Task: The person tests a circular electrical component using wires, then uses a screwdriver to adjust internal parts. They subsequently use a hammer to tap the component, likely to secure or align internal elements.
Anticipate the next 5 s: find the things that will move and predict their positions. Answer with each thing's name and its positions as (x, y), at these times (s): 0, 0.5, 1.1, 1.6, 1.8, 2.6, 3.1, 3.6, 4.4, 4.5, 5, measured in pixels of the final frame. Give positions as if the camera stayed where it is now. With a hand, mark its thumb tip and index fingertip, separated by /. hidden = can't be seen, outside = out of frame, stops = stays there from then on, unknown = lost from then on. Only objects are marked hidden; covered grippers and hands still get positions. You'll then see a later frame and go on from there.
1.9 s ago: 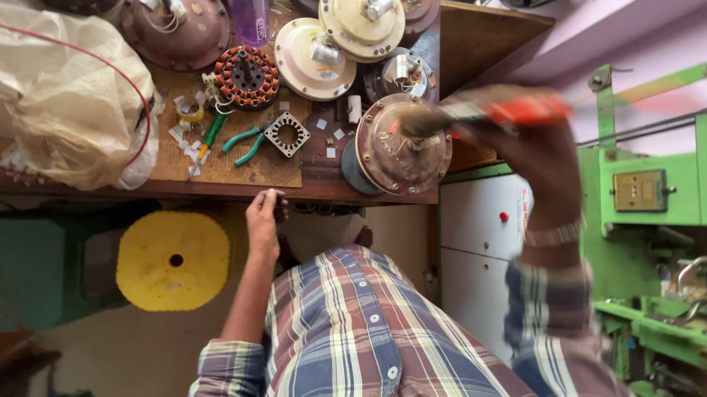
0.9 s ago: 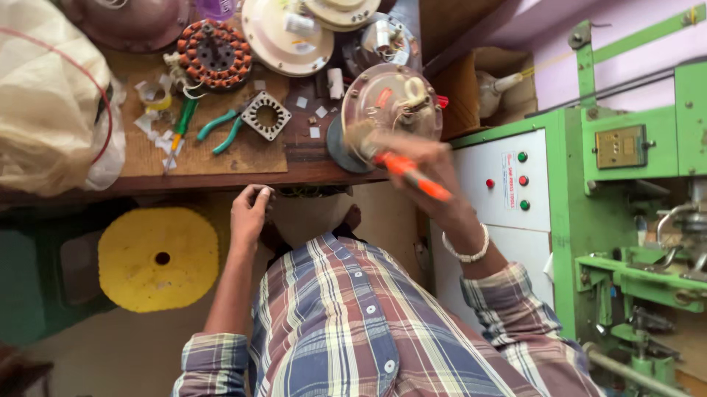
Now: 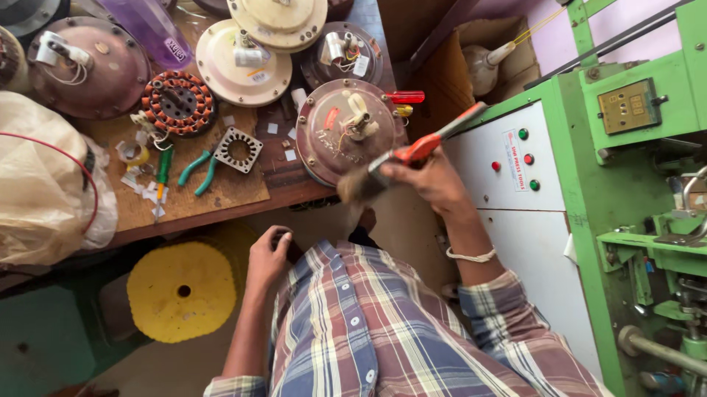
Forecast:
paintbrush with orange-red handle: (407, 158) (358, 52) (277, 170) (296, 194) (323, 200) (256, 118) stops
left hand: (291, 233)/(289, 229) (268, 243)/(265, 235) (259, 241)/(258, 235) (218, 190)/(210, 174) (212, 177)/(204, 156) (253, 230)/(252, 225) (259, 180)/(265, 174) (299, 181)/(297, 171) (280, 183)/(280, 177) (297, 172)/(298, 164) (363, 134)/(345, 87)
right hand: (402, 157)/(414, 151) (343, 85)/(357, 65) (265, 205)/(284, 179) (295, 204)/(298, 190) (320, 213)/(325, 200) (266, 206)/(259, 195) (445, 235)/(449, 235) (428, 158)/(423, 154) (367, 123)/(361, 119) (357, 112)/(347, 109) (365, 134)/(360, 121)

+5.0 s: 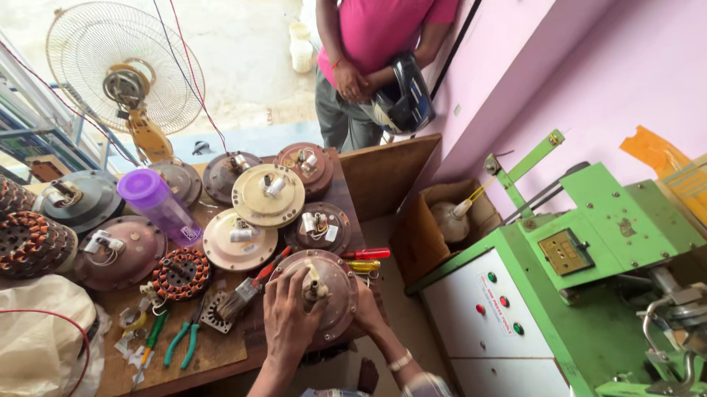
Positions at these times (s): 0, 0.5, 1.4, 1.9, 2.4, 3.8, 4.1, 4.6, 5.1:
small green-handled screwdriver: hidden (392, 319) (380, 306) (344, 309) (346, 304) (347, 313) (347, 310) (340, 308) (338, 309)
left hand: (326, 299)/(306, 265) (315, 309)/(316, 271) (320, 308)/(300, 280) (312, 301)/(294, 282) (312, 304)/(296, 284) (317, 303)/(301, 285) (316, 303)/(299, 285) stops
right hand: (346, 290)/(342, 277) (392, 314)/(387, 309) (377, 312)/(377, 299) (342, 315)/(341, 302) (343, 311)/(342, 298) (347, 317)/(341, 304) (351, 304)/(344, 295) (343, 310)/(340, 301) (342, 311)/(328, 304)

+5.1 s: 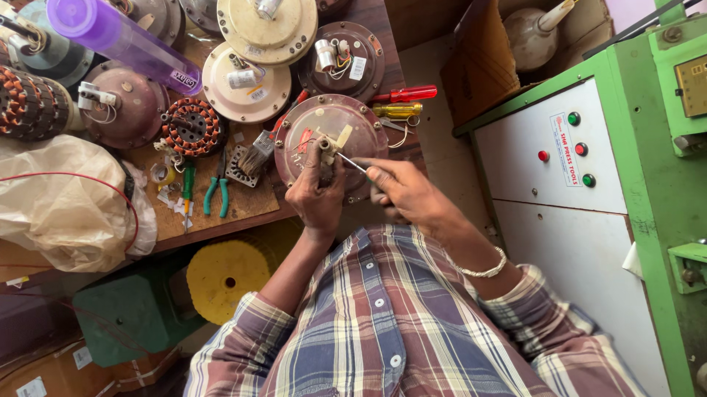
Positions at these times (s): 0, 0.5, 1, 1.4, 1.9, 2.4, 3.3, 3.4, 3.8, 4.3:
small green-handled screwdriver: (365, 171) (357, 157) (368, 170) (367, 173) (369, 166) stops
right hand: (369, 174)/(353, 165) (371, 177)/(355, 148) (371, 168)/(370, 156) (372, 163)/(357, 168) (369, 171)/(360, 156) (369, 172)/(359, 162) (381, 158)/(361, 163) (378, 159)/(359, 162) stops

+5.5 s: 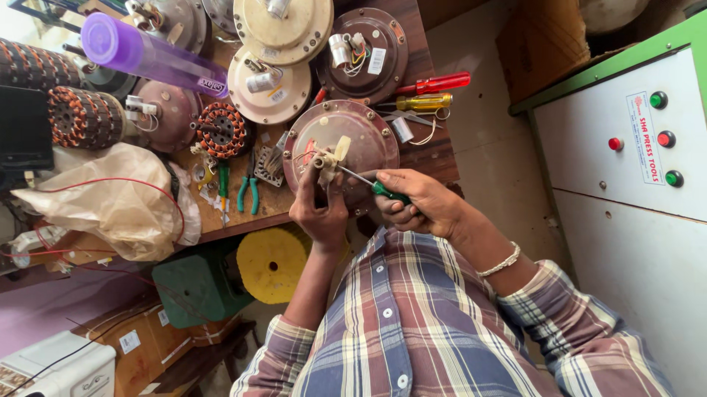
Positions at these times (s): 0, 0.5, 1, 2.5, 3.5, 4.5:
small green-handled screwdriver: (374, 186) (371, 179) (374, 181) (396, 176) (392, 153) (372, 129)
maroon fan motor with orange sticker: (340, 154) (341, 154) (343, 154) (361, 152) stops
cream plastic capacitor clamp: (336, 156) (336, 158) (337, 157) (347, 157) (349, 156) (347, 166)
left hand: (336, 172)/(314, 156) (337, 174)/(315, 157) (338, 174)/(316, 157) (356, 173)/(328, 152) (361, 173)/(330, 155) (342, 181)/(322, 173)
right hand: (382, 173)/(357, 180) (373, 180)/(367, 169) (372, 180)/(393, 187) (387, 191)/(403, 170) (369, 153)/(379, 153) (358, 132)/(362, 118)

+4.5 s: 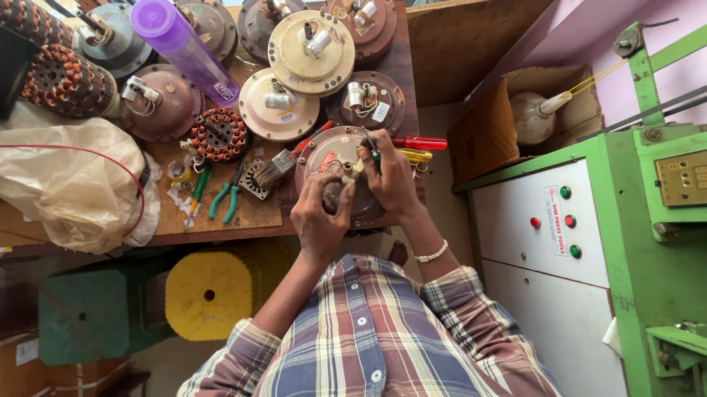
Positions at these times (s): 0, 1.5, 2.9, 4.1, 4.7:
small green-handled screwdriver: (372, 150) (307, 196) hidden hidden (295, 184)
large yellow-handled screwdriver: (412, 156) (412, 156) (412, 156) (490, 153) (417, 77)
maroon fan motor with orange sticker: (347, 176) (360, 179) (342, 173) (327, 166) (352, 174)
cream plastic capacitor clamp: (357, 169) (282, 190) stops
left hand: (347, 182)/(333, 172) (205, 239)/(209, 237) (342, 175)/(338, 155) (250, 173)/(252, 167) (342, 126)/(350, 120)
right hand: (361, 150)/(366, 140) (305, 209)/(299, 185) (466, 208)/(462, 206) (557, 174)/(547, 163) (544, 46)/(540, 22)

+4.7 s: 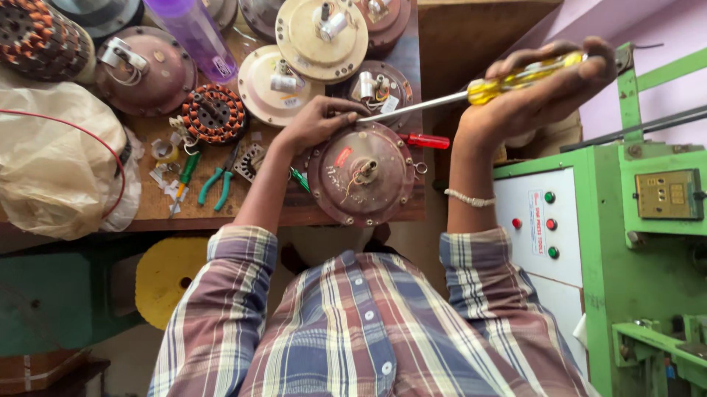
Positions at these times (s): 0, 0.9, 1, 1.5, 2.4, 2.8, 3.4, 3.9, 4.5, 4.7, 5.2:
large yellow-handled screwdriver: (481, 92) (453, 44) (419, 29) outside (374, 82) (382, 77) (514, 154) (549, 206) (560, 227) (516, 235) (518, 247)
maroon fan motor with orange sticker: (361, 173) (351, 174) (355, 167) (344, 157) (343, 178) (343, 185) (347, 183) (353, 173) (358, 174) (356, 175) (352, 170)
left hand: (355, 120)/(364, 114) (351, 119)/(356, 114) (348, 124)/(350, 115) (383, 188)/(364, 158) (391, 113)/(383, 96) (381, 124)/(377, 114) (348, 134)/(356, 126) (356, 127)/(367, 119) (362, 130)/(368, 110) (359, 132)/(373, 121) (300, 108)/(298, 99)
right hand: (601, 71)/(594, 44) outside outside outside outside/(419, 17) (402, 15)/outside (600, 115)/(639, 86) (602, 220)/(644, 215) (664, 251)/(643, 224) (622, 272)/(630, 253) (630, 293)/(627, 270)

